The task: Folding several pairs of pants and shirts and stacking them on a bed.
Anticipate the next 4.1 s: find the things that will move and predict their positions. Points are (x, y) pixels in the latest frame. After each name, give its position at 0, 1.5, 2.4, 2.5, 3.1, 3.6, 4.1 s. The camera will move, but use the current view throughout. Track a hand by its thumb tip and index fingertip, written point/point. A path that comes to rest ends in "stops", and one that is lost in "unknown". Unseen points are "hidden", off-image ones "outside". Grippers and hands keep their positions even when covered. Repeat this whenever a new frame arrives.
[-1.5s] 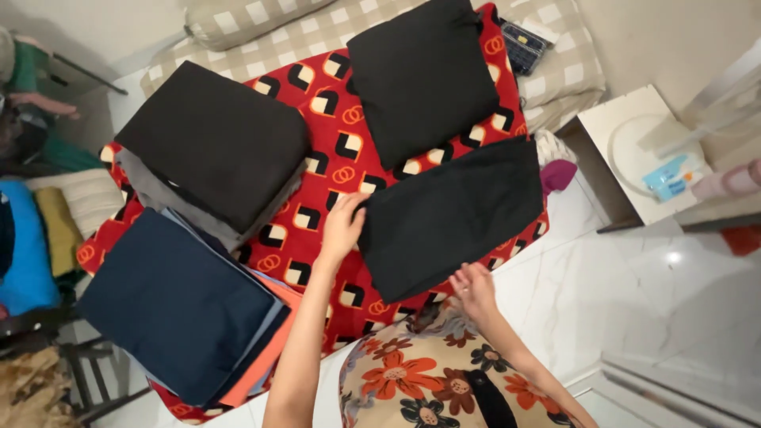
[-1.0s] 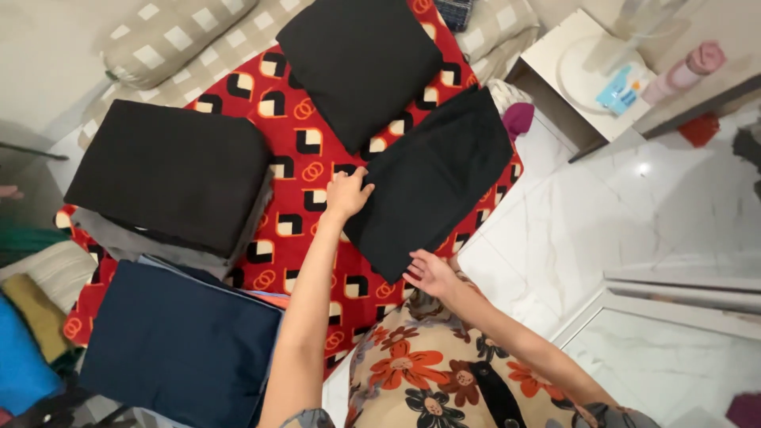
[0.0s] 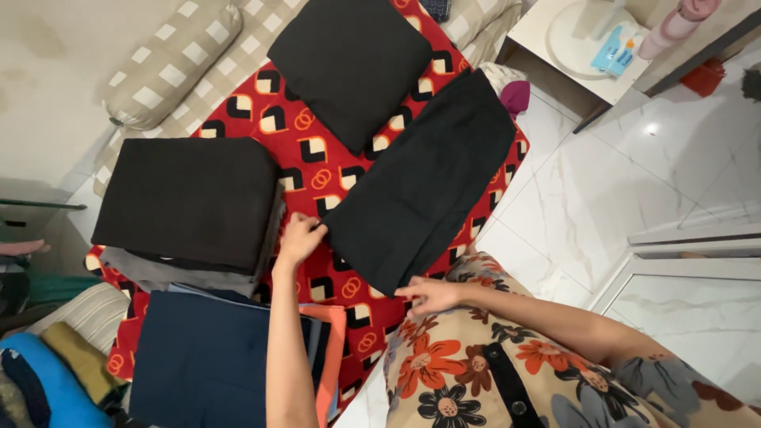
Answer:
black cargo pants: (419, 184) (479, 130) (464, 136) (460, 134) (467, 136) (475, 90) (350, 64)
left hand: (326, 227)/(320, 225) (506, 157)/(483, 145) (476, 143)/(448, 105) (472, 139)/(445, 102) (450, 99)/(424, 94) (483, 82)/(467, 85) (354, 101)/(330, 107)
right hand: (407, 314)/(394, 294) (511, 109)/(478, 110) (504, 81)/(499, 80) (499, 77)/(495, 77) (506, 130)/(499, 137) (500, 56)/(492, 46) (384, 24)/outside

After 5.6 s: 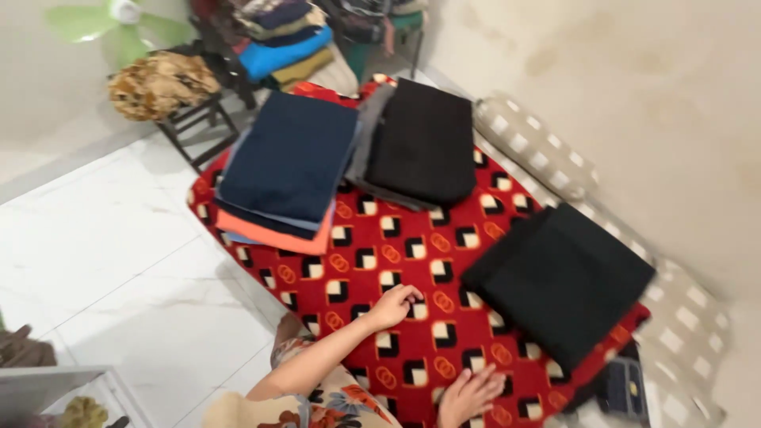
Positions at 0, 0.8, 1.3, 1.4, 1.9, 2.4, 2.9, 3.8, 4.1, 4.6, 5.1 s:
black cargo pants: (567, 283) (567, 283) (564, 263) (597, 276) (378, 287) (385, 286) (398, 280) (348, 261) (334, 230) (361, 251) (360, 237)
left hand: (406, 300)/(418, 295) (272, 164)/(269, 141) (268, 160)/(267, 137) (274, 167)/(277, 149) (330, 260)/(341, 266) (369, 306)/(382, 302) (368, 282)/(373, 289) (271, 211)/(286, 201) (270, 174)/(282, 169) (274, 150)/(289, 141) (273, 125)/(287, 119)
right hand: (466, 365)/(493, 359) (487, 281)/(499, 295) (538, 239)/(558, 243) (541, 232)/(560, 232) (342, 281)/(358, 278) (392, 315)/(421, 325) (347, 300)/(369, 287) (336, 268)/(364, 278) (384, 289)/(415, 293) outside outside

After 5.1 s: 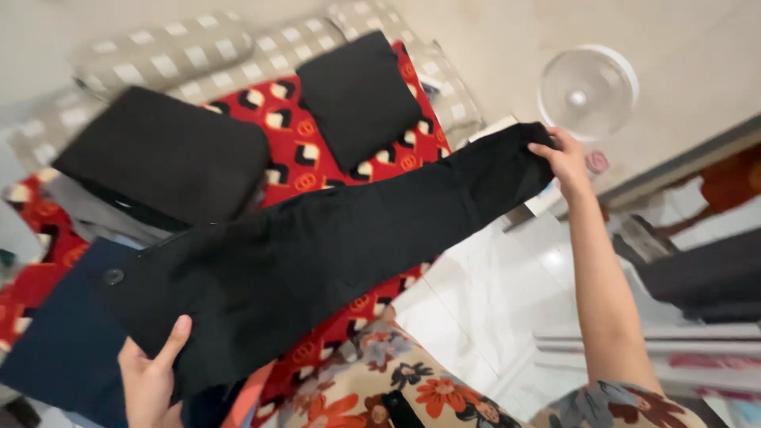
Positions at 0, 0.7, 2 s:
black cargo pants: (333, 244) (307, 238) (325, 291)
left hand: (183, 321)/(169, 302) (83, 357)/(81, 350) (152, 382)/(141, 366)
right hand: (531, 147)/(537, 131) (484, 155)/(471, 144) (413, 267)/(432, 265)

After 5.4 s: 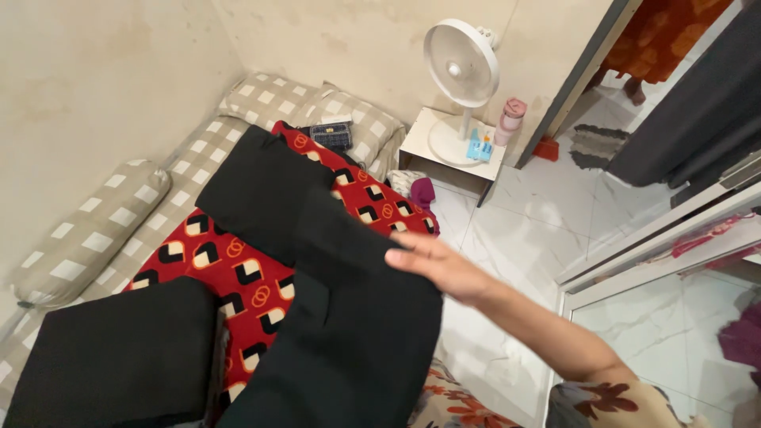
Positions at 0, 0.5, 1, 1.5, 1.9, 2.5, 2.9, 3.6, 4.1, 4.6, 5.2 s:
black cargo pants: (351, 327) (321, 328) (386, 290) (318, 180) (352, 287) (353, 287) (355, 286) (371, 250) (367, 241) (358, 249) (339, 245)
right hand: (389, 258)/(371, 255) (398, 370)/(368, 352) (417, 235)/(401, 228) (389, 223)/(384, 215) (385, 358)/(389, 344) (390, 376)/(386, 371) (387, 305)/(389, 287) (352, 175)/(347, 173) (386, 295)/(358, 279) (358, 251)/(355, 233) (368, 234)/(357, 229)

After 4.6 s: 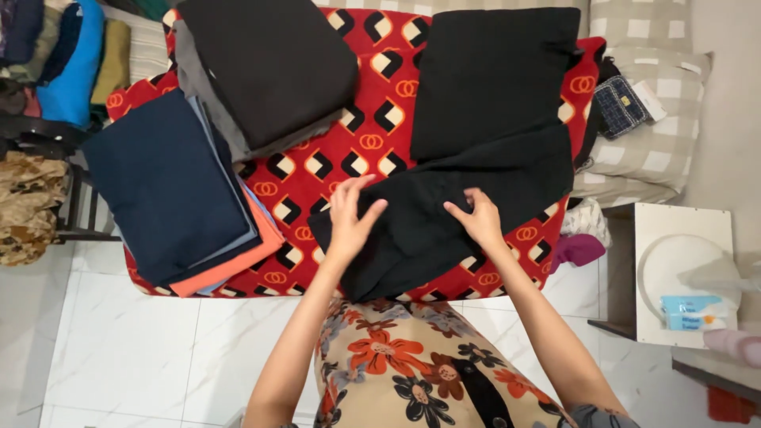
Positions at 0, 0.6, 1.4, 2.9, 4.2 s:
black cargo pants: (438, 212) (415, 203) (401, 223) (350, 277) (423, 224)
left hand: (383, 204)/(370, 178) (386, 250)/(397, 256) (300, 253)/(298, 266) (306, 258)/(318, 270) (399, 180)/(394, 184)
right hand: (447, 202)/(468, 189) (466, 211)/(468, 195) (345, 286)/(359, 266) (379, 347)/(380, 324) (467, 253)/(474, 256)

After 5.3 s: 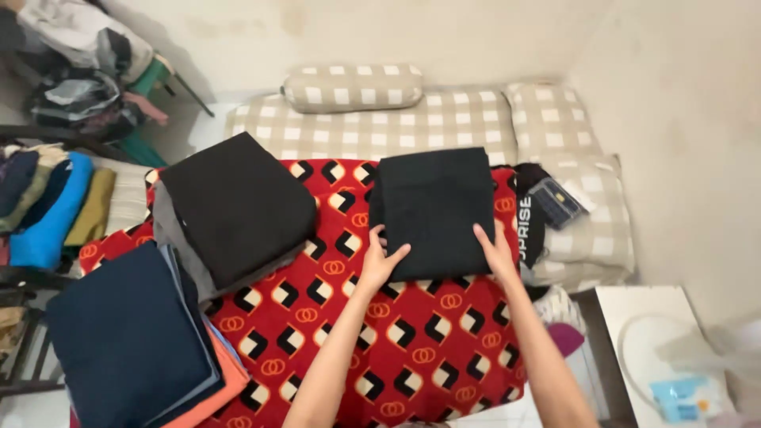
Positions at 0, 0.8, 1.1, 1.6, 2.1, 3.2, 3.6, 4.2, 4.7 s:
brownish-black trousers: (238, 208) (238, 208) (238, 208) (238, 208) (233, 207) outside outside (342, 422) (373, 360)
left hand: (408, 243)/(384, 223) (348, 256)/(346, 250) (246, 269)/(248, 265) (226, 251)/(237, 245) (229, 229)/(229, 211) outside/(352, 425) (336, 406)/(340, 378) (321, 415)/(336, 389) (248, 360)/(254, 329)
right hand: (476, 223)/(483, 214) (465, 291)/(480, 274) (444, 334)/(460, 311) (441, 370)/(458, 353) (415, 427)/(428, 412) outside outside/(353, 422) outside (520, 384)/(504, 360)

